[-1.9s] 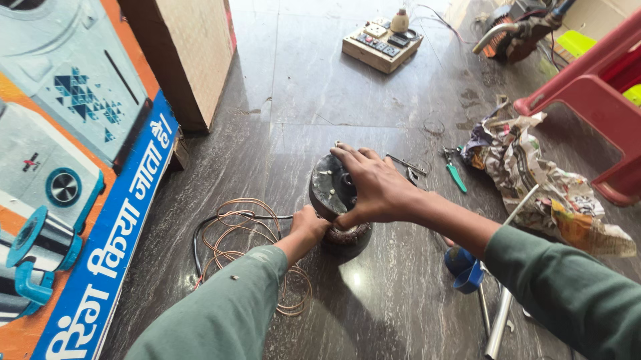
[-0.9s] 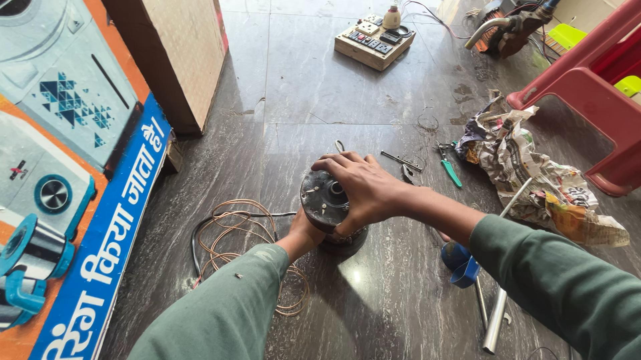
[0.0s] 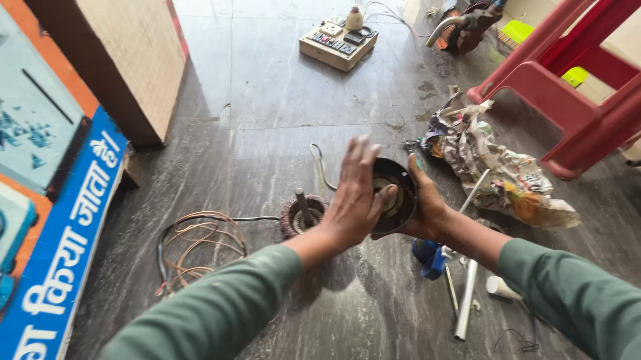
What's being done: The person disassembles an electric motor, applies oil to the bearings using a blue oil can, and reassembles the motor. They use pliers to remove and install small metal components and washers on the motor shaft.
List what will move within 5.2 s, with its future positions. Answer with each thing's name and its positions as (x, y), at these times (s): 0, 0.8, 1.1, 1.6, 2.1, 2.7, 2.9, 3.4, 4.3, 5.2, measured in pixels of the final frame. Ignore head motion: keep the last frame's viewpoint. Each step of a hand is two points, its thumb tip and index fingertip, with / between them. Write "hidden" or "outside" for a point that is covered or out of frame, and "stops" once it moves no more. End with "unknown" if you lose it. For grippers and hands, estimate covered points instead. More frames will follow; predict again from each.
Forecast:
black round motor end cover: (389, 196) (377, 193) (371, 193) (366, 195) (366, 195) (365, 197) (365, 198) (374, 220) (374, 226) (374, 210)
blue oil can with long spout: (429, 254) (444, 248) (441, 237) (442, 223) (443, 218) (440, 215) (441, 215) (442, 215) (462, 238) (461, 249)
left hand: (398, 187)/(372, 141) (360, 169)/(349, 182) (360, 177)/(340, 188) (358, 180)/(338, 189) (359, 184)/(339, 190) (360, 186)/(339, 189) (361, 187)/(339, 190) (363, 209)/(349, 201) (363, 233)/(351, 234) (375, 224)/(344, 213)
right hand: (416, 157)/(369, 179) (429, 232)/(456, 245) (437, 251)/(433, 249) (404, 219)/(406, 232) (418, 190)/(412, 193) (391, 205)/(419, 189) (391, 204)/(413, 187) (449, 211)/(429, 226) (441, 215)/(462, 243) (451, 230)/(467, 259)

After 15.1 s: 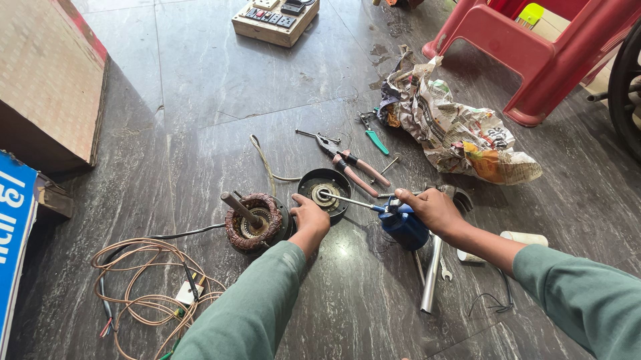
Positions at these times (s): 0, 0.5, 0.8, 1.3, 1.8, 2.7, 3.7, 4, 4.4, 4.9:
black round motor end cover: (324, 194) (324, 193) (324, 193) (324, 190) (323, 186) (320, 185) (319, 186) (321, 187) (340, 204) (342, 236)
blue oil can with long spout: (405, 226) (404, 226) (403, 225) (403, 223) (401, 220) (396, 218) (397, 217) (402, 220) (386, 207) (383, 209)
left hand: (321, 214)/(288, 195) (320, 213)/(288, 192) (316, 210)/(290, 187) (308, 189)/(282, 170) (326, 211)/(302, 205) (313, 203)/(288, 184) (313, 205)/(288, 185) (315, 207)/(289, 185) (328, 206)/(307, 202) (317, 238)/(312, 218)
right hand: (398, 193)/(419, 223) (397, 192)/(419, 222) (397, 192)/(418, 221) (396, 192)/(415, 218) (395, 188)/(417, 214) (392, 188)/(410, 212) (389, 185)/(405, 211) (412, 185)/(412, 207) (417, 210)/(407, 224) (394, 225)/(400, 190)

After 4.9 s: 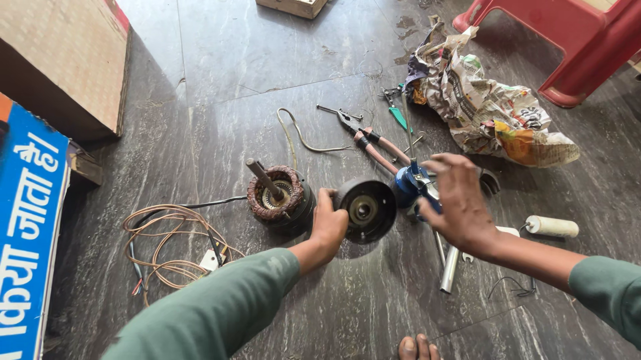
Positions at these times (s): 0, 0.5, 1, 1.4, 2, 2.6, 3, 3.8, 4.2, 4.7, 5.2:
black round motor end cover: (365, 211) (357, 253) (344, 237) (348, 238) (334, 249) stops
blue oil can with long spout: (412, 185) (412, 185) (412, 185) (412, 185) (386, 215) (370, 227) (366, 244) (356, 252) (354, 259) (352, 263) (347, 271)
left hand: (340, 212)/(335, 193) (329, 261)/(334, 235) (324, 235)/(321, 217) (334, 232)/(324, 219) (318, 236)/(309, 230) (311, 252)/(302, 239) (304, 255)/(300, 242) (303, 254)/(301, 240) (306, 254)/(302, 240) stops
right hand: (421, 201)/(431, 164) (378, 248)/(369, 238) (362, 229)/(359, 200) (404, 193)/(437, 170) (405, 203)/(408, 215) (383, 172)/(386, 210) (359, 194)/(375, 222) (369, 197)/(370, 221) (370, 197)/(371, 222) (375, 202)/(371, 219) (376, 207)/(374, 228)

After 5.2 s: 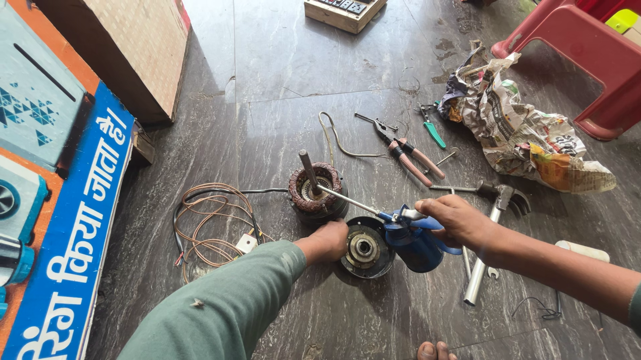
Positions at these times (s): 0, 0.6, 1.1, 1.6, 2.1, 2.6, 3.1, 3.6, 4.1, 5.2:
black round motor end cover: (365, 247) (365, 247) (368, 248) (377, 250) (371, 256) (382, 180) (316, 139) (293, 156) (297, 156) (292, 168)
blue oil can with long spout: (414, 241) (415, 243) (431, 218) (410, 206) stops
left hand: (340, 245)/(337, 231) (341, 245)/(337, 231) (344, 242)/(340, 232) (366, 243)/(362, 223) (367, 226)/(366, 214) (373, 140)/(385, 129) (264, 147)/(269, 149) (283, 151)/(290, 152) (267, 128)/(280, 141) (282, 124)/(293, 143)
right hand: (421, 204)/(415, 224) (422, 206)/(417, 225) (463, 203)/(455, 222) (448, 222)/(458, 187) (408, 205)/(398, 239) (404, 130)/(363, 160) (316, 170)/(324, 102) (296, 188)/(282, 111) (292, 187)/(283, 111) (305, 218)/(279, 138)

